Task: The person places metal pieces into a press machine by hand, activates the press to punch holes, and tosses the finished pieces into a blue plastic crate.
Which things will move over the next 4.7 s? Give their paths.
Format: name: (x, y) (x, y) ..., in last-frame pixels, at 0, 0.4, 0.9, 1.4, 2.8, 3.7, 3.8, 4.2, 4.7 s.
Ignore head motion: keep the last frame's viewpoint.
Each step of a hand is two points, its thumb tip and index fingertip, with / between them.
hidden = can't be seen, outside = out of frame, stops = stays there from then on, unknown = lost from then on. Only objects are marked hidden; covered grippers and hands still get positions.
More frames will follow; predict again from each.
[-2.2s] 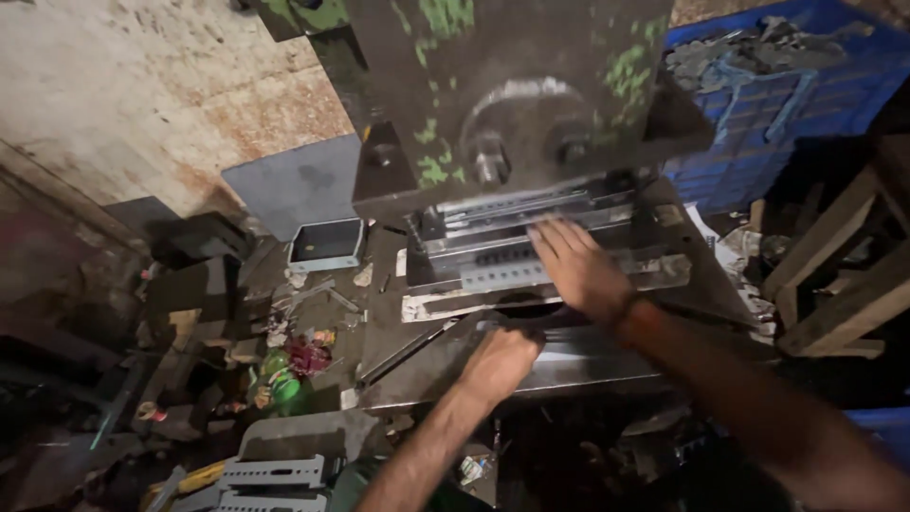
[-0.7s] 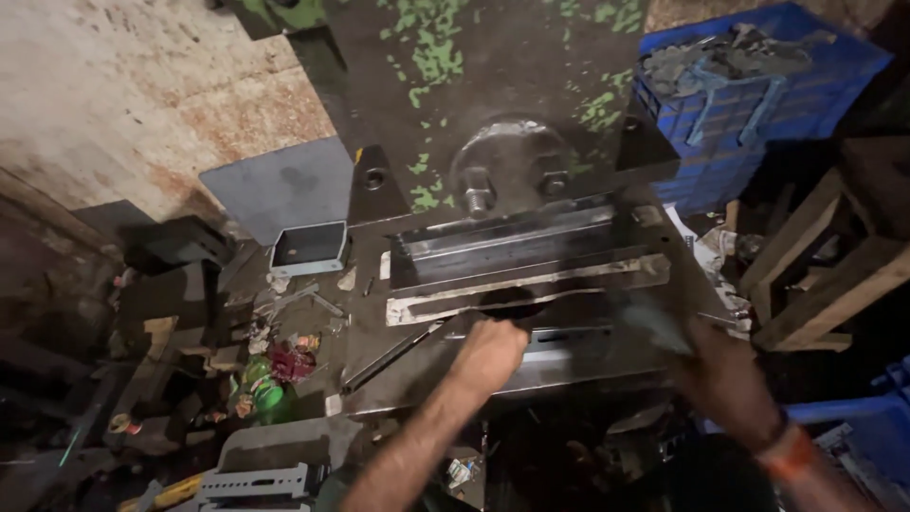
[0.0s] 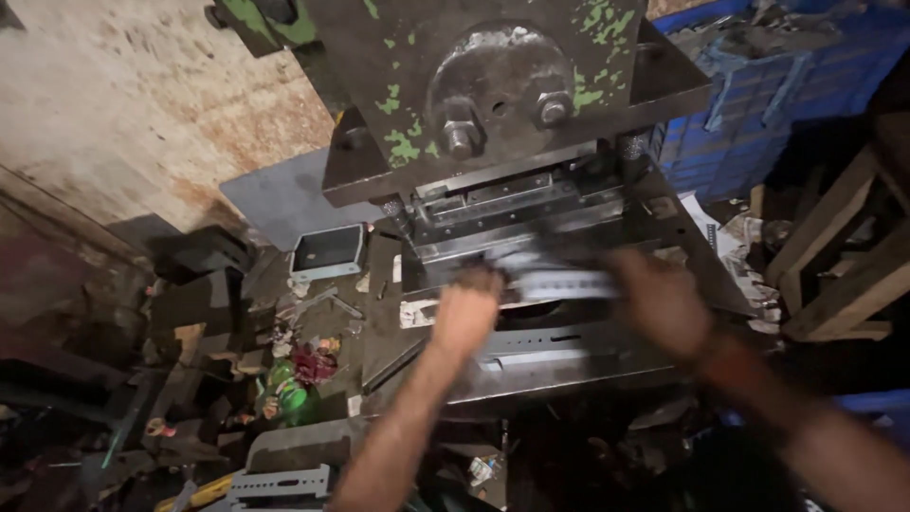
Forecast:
bunch of perforated metal brackets: (566, 282) (860, 374) (704, 343) (534, 266) (677, 351) (591, 271) (670, 285) (883, 370) hidden
slotted metal strip: (491, 260) (527, 204) (513, 207) (499, 211) hidden hidden hidden hidden hidden
left hand: (486, 294)/(492, 278) (524, 222)/(510, 218) (527, 354)/(524, 347) (526, 364)/(526, 370) (539, 337)/(513, 337) (537, 332)/(518, 338) (534, 331)/(513, 336) (516, 324)/(496, 335) (529, 335)/(503, 344)
right hand: (619, 289)/(611, 257) (818, 391)/(810, 377) (738, 372)/(739, 339) (561, 264)/(555, 245) (709, 373)/(710, 327) (603, 306)/(616, 269) (635, 304)/(661, 277) (850, 400)/(888, 392) outside

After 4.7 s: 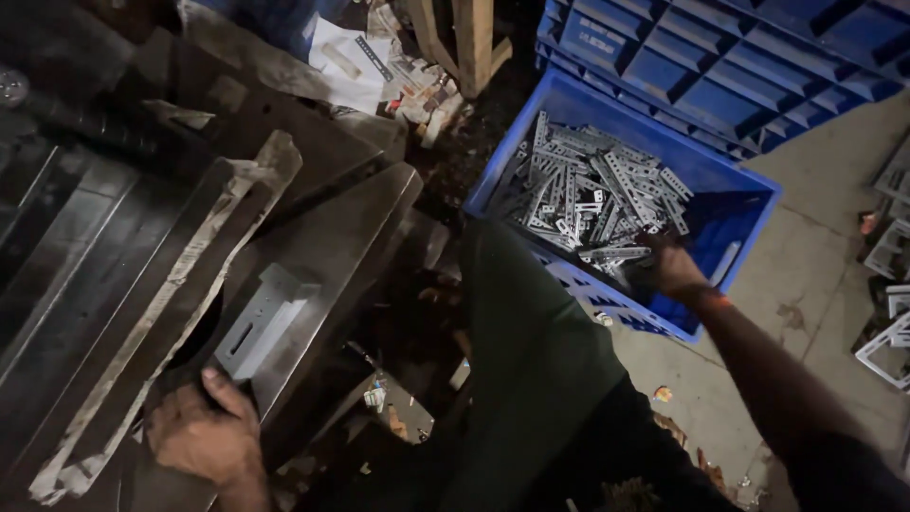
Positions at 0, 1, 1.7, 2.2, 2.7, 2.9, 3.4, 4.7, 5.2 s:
slotted metal strip: hidden (61, 303) outside outside outside outside outside (412, 162) hidden
left hand: (210, 375)/(205, 401) (65, 379)/(15, 345) (225, 362)/(187, 342) (212, 376)/(222, 367) (242, 381)/(248, 368) (251, 381)/(258, 378) (234, 391)/(242, 377) (241, 380)/(222, 374) (251, 371)/(258, 372)
right hand: (629, 271)/(636, 237) (483, 280)/(477, 262) (467, 269)/(462, 250) (430, 254)/(421, 237) (288, 289)/(254, 276) (169, 326)/(119, 313) (30, 355)/outside (413, 202)/(409, 206) (84, 302)/outside

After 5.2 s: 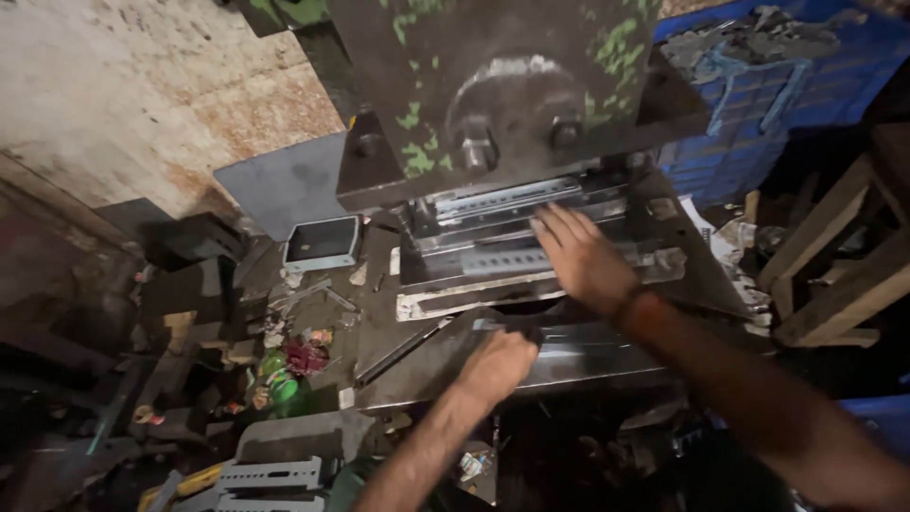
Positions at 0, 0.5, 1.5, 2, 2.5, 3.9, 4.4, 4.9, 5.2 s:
bunch of perforated metal brackets: (519, 260) (778, 266) (663, 327) (505, 243) (811, 384) (545, 293) (809, 402) (787, 419) (799, 418)
left hand: (523, 357)/(523, 362) (479, 230)/(483, 217) (506, 350)/(518, 344) (507, 358)/(514, 357) (490, 215)/(492, 213) (495, 323)/(499, 314) (480, 217)/(482, 216) (485, 221)/(490, 206) (547, 268)/(531, 230)
right hand: (558, 256)/(541, 222) (727, 319)/(721, 313) (671, 355)/(678, 318) (528, 249)/(521, 227) (770, 422)/(762, 401) (601, 302)/(593, 274) (766, 435)/(776, 421) (766, 437)/(761, 426) (764, 433)/(768, 426)

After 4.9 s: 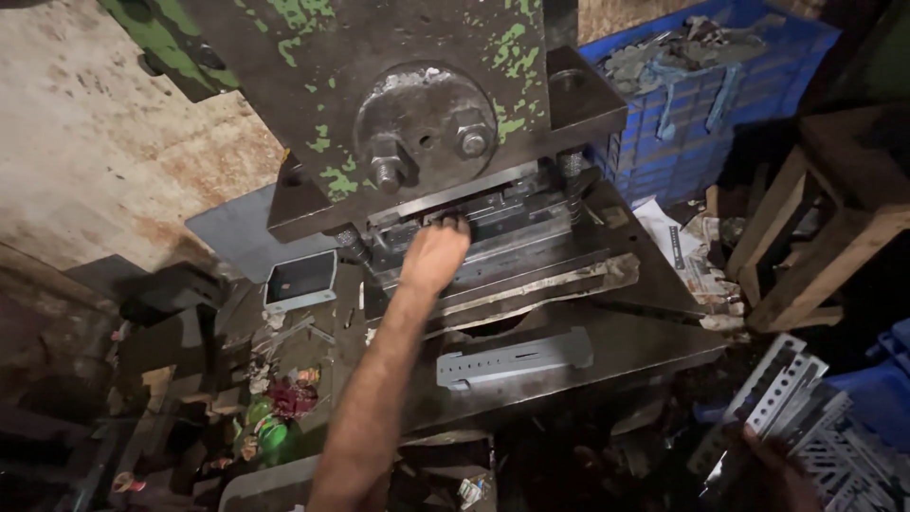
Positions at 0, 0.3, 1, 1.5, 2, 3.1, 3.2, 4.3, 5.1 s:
bunch of perforated metal brackets: (768, 405) (779, 403) (551, 315) (479, 284) (803, 334) hidden hidden hidden hidden
left hand: (451, 239)/(455, 224) (512, 280)/(494, 244) (501, 344)/(478, 351) (501, 340)/(480, 349) (481, 343)/(458, 351) (479, 354)/(458, 365) (483, 350)/(463, 360) (472, 330)/(459, 337) (477, 337)/(464, 343)
right hand: (750, 425)/(745, 415) (747, 422)/(751, 414) (593, 317)/(568, 288) (514, 292)/(495, 269) (750, 359)/(747, 358) outside outside outside (603, 442)/(609, 419)

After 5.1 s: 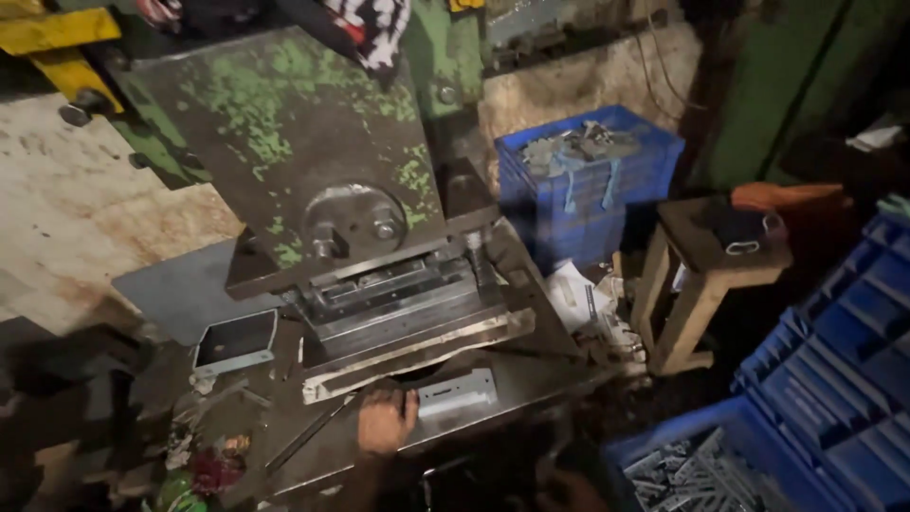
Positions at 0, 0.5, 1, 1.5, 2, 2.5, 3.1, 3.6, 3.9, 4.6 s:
stack of flat slotted metal strips: (448, 395) (448, 395) (448, 395) (448, 395) (441, 418) (438, 417) stops
left hand: (412, 392)/(401, 399) (419, 398)/(408, 406) (417, 391)/(406, 395) (411, 376)/(397, 366) (383, 406)/(393, 413) (389, 401)/(384, 402) (419, 423)/(432, 410) (391, 321)/(394, 316) (441, 348)/(430, 326) (426, 421)/(426, 424)
right hand: (530, 488)/(536, 465) (539, 452)/(542, 448) (560, 442)/(558, 446) (565, 416)/(566, 416) (490, 378)/(485, 382) (505, 389)/(505, 382) (588, 483)/(587, 468) (563, 477)/(575, 467) (563, 471)/(572, 459) (461, 398)/(459, 374)

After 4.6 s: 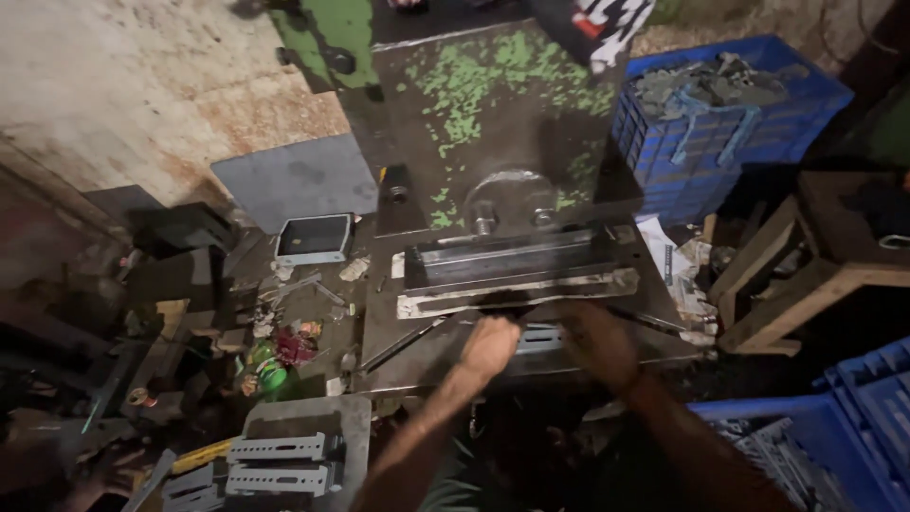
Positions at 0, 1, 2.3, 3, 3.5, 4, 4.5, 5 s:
bunch of perforated metal brackets: hidden hidden (537, 277) (706, 398) (568, 320) (493, 266) (749, 386) (653, 355)
slotted metal strip: hidden hidden hidden (487, 218) (490, 227) (492, 237) hidden hidden
left hand: (511, 341)/(509, 343) (516, 256)/(503, 243) (491, 315)/(494, 301) (520, 327)/(516, 308) (506, 348)/(504, 351) (499, 349)/(499, 351) (494, 237)/(487, 232) (508, 346)/(507, 339)
right hand: (561, 330)/(563, 306) (712, 416)/(712, 410) (572, 300)/(568, 273) (694, 400)/(687, 392) (599, 334)/(592, 313) (529, 271)/(523, 253) (708, 407)/(707, 409) (661, 380)/(675, 363)

